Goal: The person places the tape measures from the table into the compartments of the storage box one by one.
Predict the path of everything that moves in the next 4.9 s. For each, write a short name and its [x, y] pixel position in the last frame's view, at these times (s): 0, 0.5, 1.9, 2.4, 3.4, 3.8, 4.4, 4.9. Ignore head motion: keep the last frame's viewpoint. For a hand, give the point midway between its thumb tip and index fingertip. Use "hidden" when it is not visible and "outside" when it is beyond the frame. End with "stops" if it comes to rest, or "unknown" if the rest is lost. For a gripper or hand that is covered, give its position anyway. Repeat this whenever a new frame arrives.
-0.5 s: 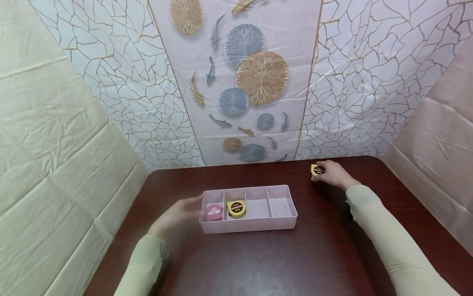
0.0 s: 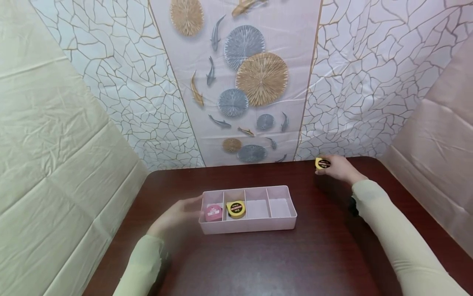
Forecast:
yellow tape measure: [323, 164] [330, 155] [335, 130] [322, 127] [300, 128] [293, 132] [282, 136] [271, 141]
right hand: [321, 163] [327, 155] [330, 131] [317, 128] [297, 129] [291, 132] [279, 138] [269, 142]

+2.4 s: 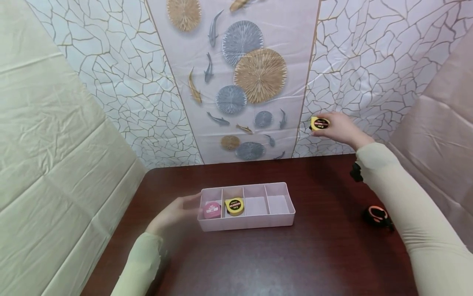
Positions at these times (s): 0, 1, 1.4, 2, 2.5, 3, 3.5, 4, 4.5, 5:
yellow tape measure: [320, 124] [298, 126] [291, 129] [280, 134] [269, 139] [261, 145] [257, 157] [252, 173] [252, 185] [251, 193]
right hand: [316, 125] [296, 126] [290, 130] [278, 135] [268, 140] [258, 146] [255, 160] [252, 177] [251, 188] [251, 195]

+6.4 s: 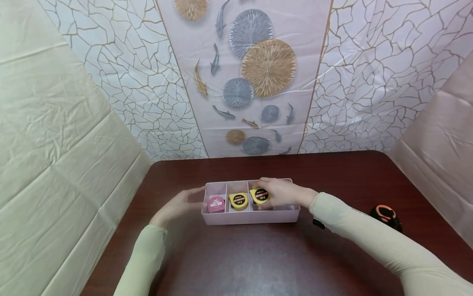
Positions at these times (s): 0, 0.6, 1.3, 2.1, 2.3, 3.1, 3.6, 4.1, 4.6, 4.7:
yellow tape measure: [260, 195] [260, 195] [259, 193] [259, 193] [259, 193] [261, 205] stops
right hand: [260, 198] [258, 197] [258, 196] [258, 195] [257, 195] [257, 195] [258, 193] [263, 188] [269, 184] [271, 184]

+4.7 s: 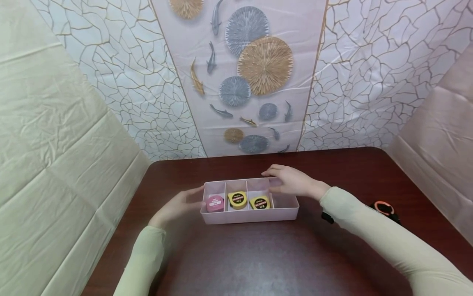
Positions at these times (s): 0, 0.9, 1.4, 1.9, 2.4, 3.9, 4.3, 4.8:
right hand: [269, 182] [290, 179] [313, 177] [341, 178] [364, 178] [380, 205] stops

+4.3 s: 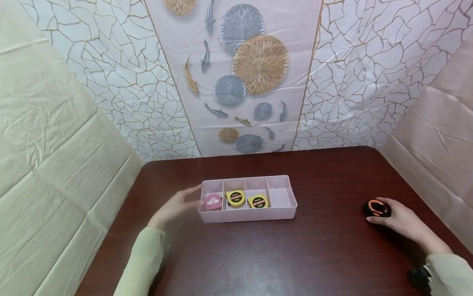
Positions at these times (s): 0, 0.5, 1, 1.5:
black and orange tape measure: [377, 209] [375, 207] [369, 199] [358, 187]
right hand: [374, 207] [373, 205] [367, 197] [358, 185]

